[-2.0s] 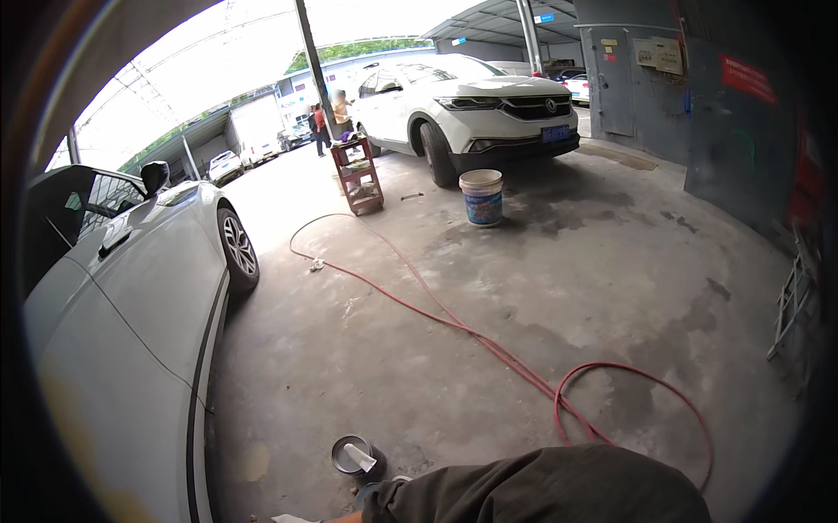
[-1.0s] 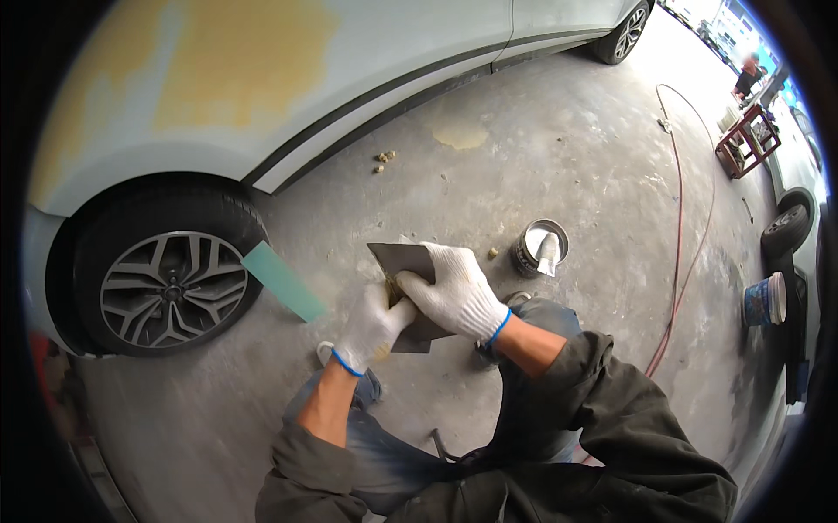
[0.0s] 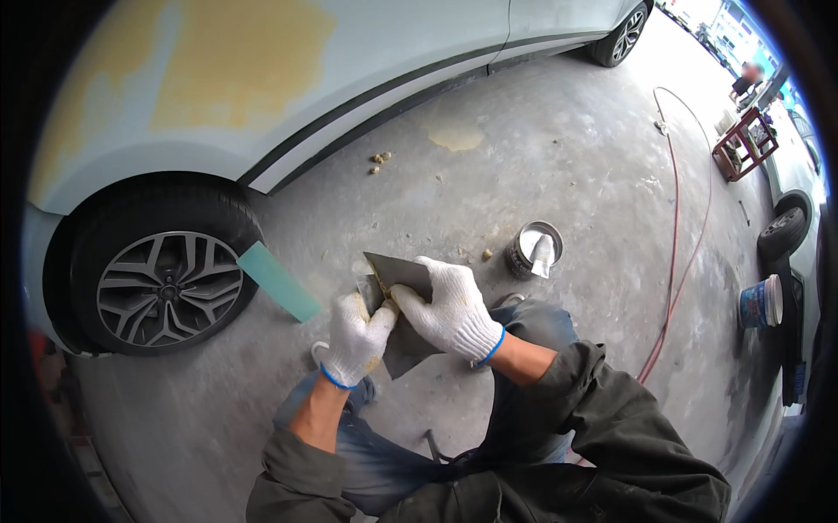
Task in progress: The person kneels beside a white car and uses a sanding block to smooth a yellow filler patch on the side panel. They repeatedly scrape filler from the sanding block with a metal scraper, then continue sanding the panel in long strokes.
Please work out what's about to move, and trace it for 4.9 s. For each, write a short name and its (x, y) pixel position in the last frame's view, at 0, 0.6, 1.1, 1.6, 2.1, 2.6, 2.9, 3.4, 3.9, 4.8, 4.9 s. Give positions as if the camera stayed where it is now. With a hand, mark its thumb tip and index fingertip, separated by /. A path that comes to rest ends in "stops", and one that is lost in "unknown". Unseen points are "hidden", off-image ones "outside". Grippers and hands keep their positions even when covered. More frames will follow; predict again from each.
light grey metal scraper blade: (372, 298) (368, 286) (377, 299) (361, 259) (394, 355) (417, 326) hidden hidden hidden hidden hidden
dark steel scraper blade: (406, 311) (428, 280) (427, 286) (424, 288) (409, 309) (449, 282) (493, 267) (664, 87) hidden hidden hidden
left hand: (390, 309)/(389, 296) (351, 280)/(356, 276) (368, 289)/(373, 283) (385, 279)/(370, 255) (397, 316)/(405, 306) (442, 286)/(450, 264) (434, 285)/(449, 264) (412, 223)/(427, 215) unknown
right hand: (400, 288)/(403, 277) (413, 257)/(412, 250) (411, 270)/(411, 260) (412, 263)/(412, 255) (405, 302)/(407, 287) (462, 300)/(455, 275) (480, 297)/(482, 272) (461, 206)/(453, 171) unknown

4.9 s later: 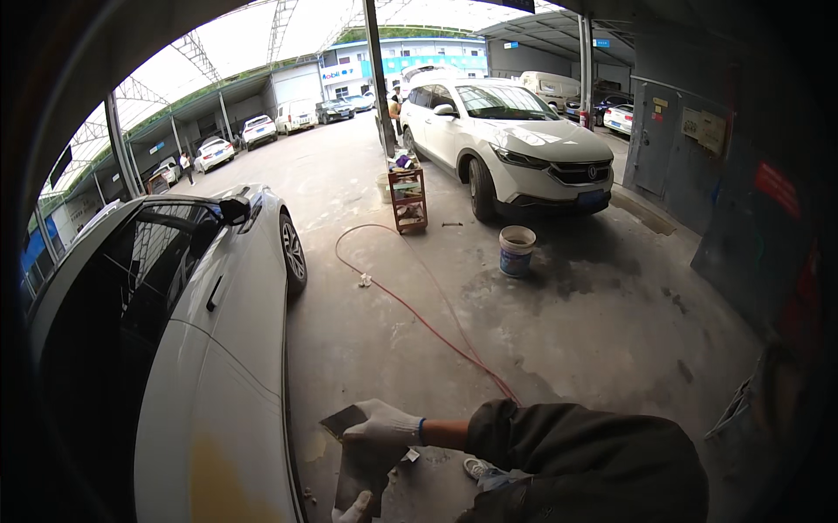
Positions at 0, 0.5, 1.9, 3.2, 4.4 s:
light grey metal scraper blade: (359, 480) (389, 502) (722, 462) outside (354, 511)
dark steel scraper blade: (356, 431) (445, 496) (714, 477) outside (391, 500)
left hand: (367, 498)/(370, 483) outside/(413, 507) (723, 470)/(719, 460) outside (357, 518)/(359, 515)
right hand: (347, 437)/(342, 427) (433, 488)/(433, 475) (721, 469)/(712, 464) outside (384, 494)/(375, 495)

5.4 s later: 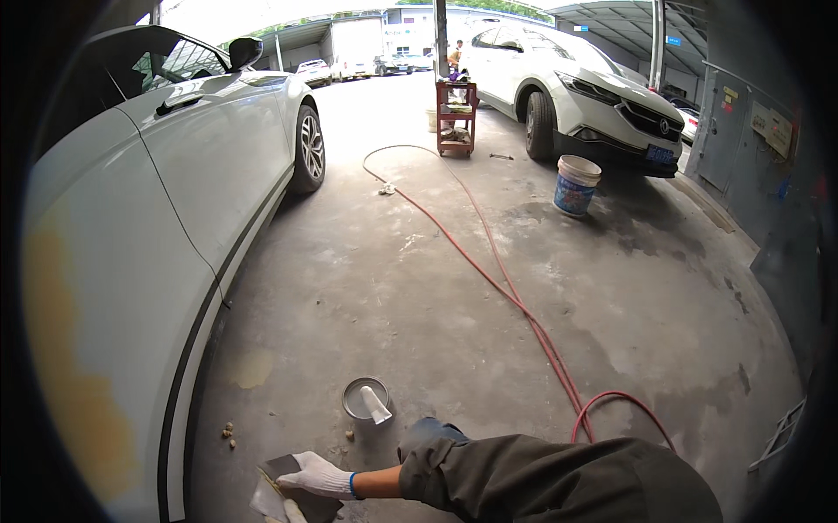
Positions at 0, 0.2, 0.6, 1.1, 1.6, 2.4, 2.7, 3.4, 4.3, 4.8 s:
light grey metal scraper blade: (270, 501) (261, 500) (273, 506) (288, 514) (304, 521) outside (281, 522) (300, 522) outside outside
dark steel scraper blade: (296, 484) (304, 495) (284, 466) (286, 471) (288, 476) (282, 497) (289, 507) (284, 494) (287, 517) (286, 508)
left hand: (286, 502)/(272, 493) (276, 500)/(269, 505) (292, 499)/(272, 493) (308, 506)/(305, 497) (288, 516)/(287, 497) outside/(276, 511) outside/(275, 511) outside/(276, 500) outside/(297, 513) outside/(296, 513)
right hand: (281, 481)/(278, 473) (284, 487)/(283, 484) (288, 478)/(286, 472) (296, 507)/(291, 500) (273, 472)/(273, 458) (265, 491)/(268, 486) (272, 503)/(271, 497) (272, 493)/(260, 475) (280, 516)/(273, 507) (279, 512)/(274, 503)

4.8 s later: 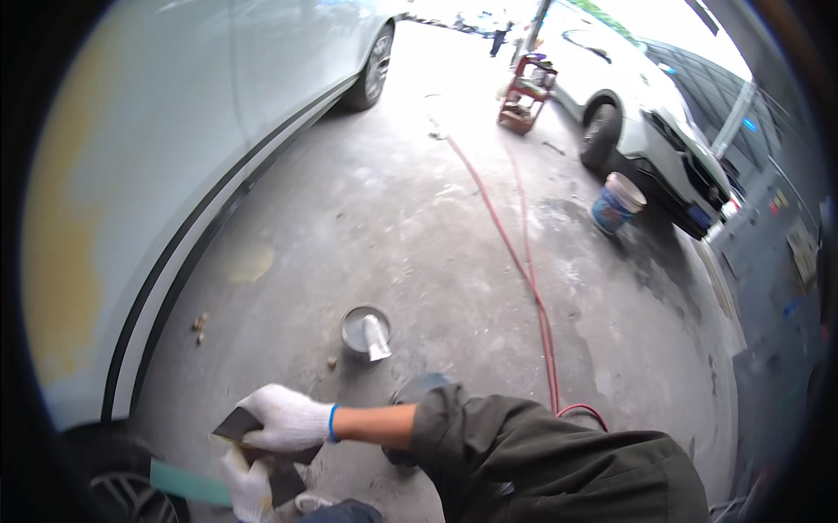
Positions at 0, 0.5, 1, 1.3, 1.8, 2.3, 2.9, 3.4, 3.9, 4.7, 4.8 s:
light grey metal scraper blade: (283, 484) (237, 436) (233, 443) (241, 405) hidden hidden (216, 400) (257, 423) (248, 411) (232, 388) (201, 413)
dark steel scraper blade: (259, 435) (264, 393) (264, 427) (280, 448) (276, 441) (270, 415) (268, 406) (277, 415) (281, 401) (275, 391) (248, 426)
left hand: (265, 456)/(262, 440) (248, 454)/(245, 434) (257, 452)/(246, 423) (272, 449)/(269, 428) (261, 458)/(278, 443) (256, 436)/(243, 391) (224, 414)/(216, 404) (261, 411)/(265, 425) (258, 403)/(240, 404) (222, 407)/(225, 407) (215, 417)/(220, 414)
right hand: (251, 440)/(245, 425) (245, 376)/(240, 361) (238, 418)/(238, 403) (256, 443)/(253, 428) (251, 435)/(249, 425) (249, 397)/(247, 395) (251, 394)/(250, 387) (259, 402)/(257, 395) (261, 390)/(259, 381) (253, 393)/(248, 374) (246, 411)/(242, 392)

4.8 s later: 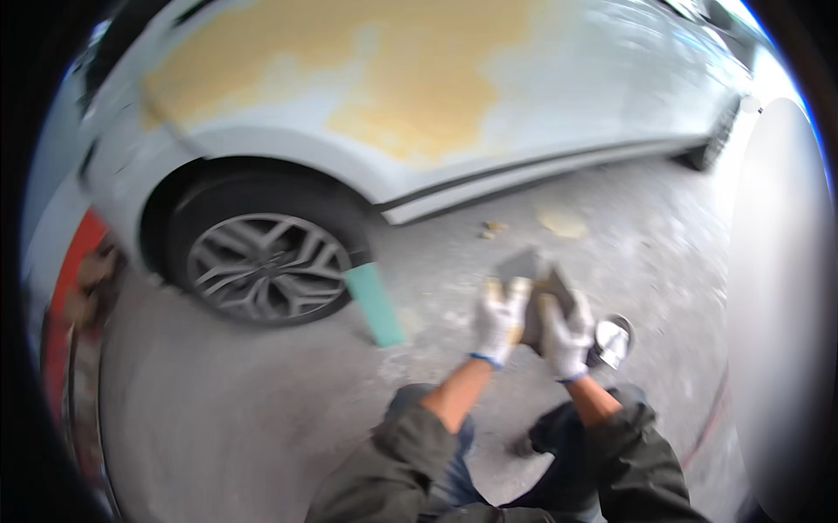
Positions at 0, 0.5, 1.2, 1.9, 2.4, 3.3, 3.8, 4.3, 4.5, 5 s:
light grey metal scraper blade: (520, 275) (507, 278) (538, 311) (541, 311) (523, 297) (517, 290) (530, 296) (558, 320) (579, 327) (542, 299)
dark steel scraper blade: (547, 311) (550, 336) (568, 357) (569, 348) (567, 351) (562, 354) (564, 358) (578, 370) (585, 374) (577, 338)
left hand: (533, 285)/(526, 287) (501, 265)/(499, 267) (543, 293)/(534, 297) (540, 284)/(531, 293) (523, 278)/(515, 285) (517, 266)/(509, 273) (532, 278)/(523, 282) (559, 300)/(548, 301) (580, 318)/(568, 317) (540, 274)/(533, 279)
right hand: (560, 302)/(567, 290) (553, 318)/(555, 318) (539, 330)/(524, 360) (543, 334)/(515, 350) (545, 339)/(515, 369) (541, 350)/(512, 375) (534, 339)/(514, 353) (547, 338)/(542, 364) (550, 339)/(547, 361) (562, 318)/(554, 338)

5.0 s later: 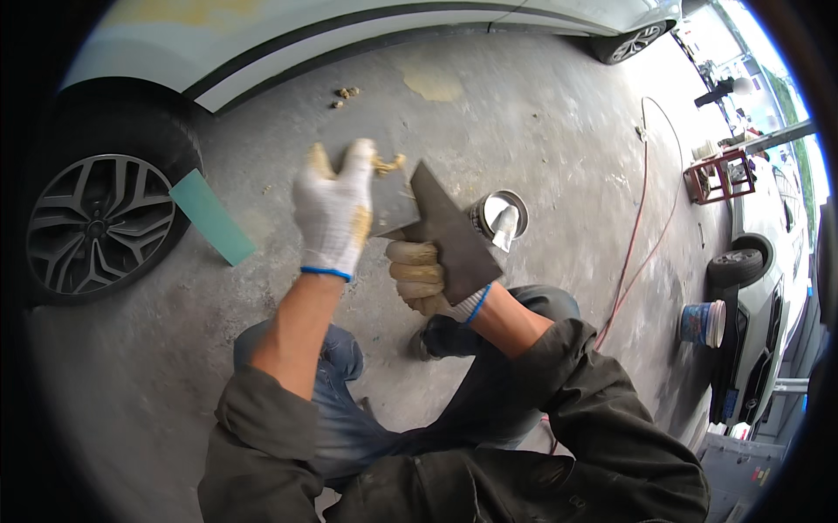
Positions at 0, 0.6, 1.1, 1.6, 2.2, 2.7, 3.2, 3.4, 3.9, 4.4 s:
light grey metal scraper blade: (382, 183) (379, 195) (392, 202) (362, 178) (384, 183) (365, 175) (433, 211) (368, 181) (366, 175) (365, 170)
dark steel scraper blade: (448, 235) (449, 245) (459, 248) (444, 246) (456, 234) (446, 248) (473, 279) (453, 234) (438, 253) (457, 235)
left hand: (374, 147)/(366, 155) (361, 153)/(348, 172) (388, 173)/(377, 178) (353, 144)/(343, 163) (374, 150)/(366, 165) (363, 148)/(351, 166) (421, 173)/(408, 176) (364, 147)/(355, 166) (365, 146)/(354, 160) (360, 146)/(343, 161)
right hand: (420, 207)/(412, 239) (422, 212)/(404, 256) (426, 220)/(403, 274) (417, 213)/(403, 276) (425, 198)/(406, 257) (420, 223)/(401, 281) (428, 207)/(401, 243) (430, 196)/(411, 263) (393, 230)/(393, 277) (436, 202)/(411, 255)

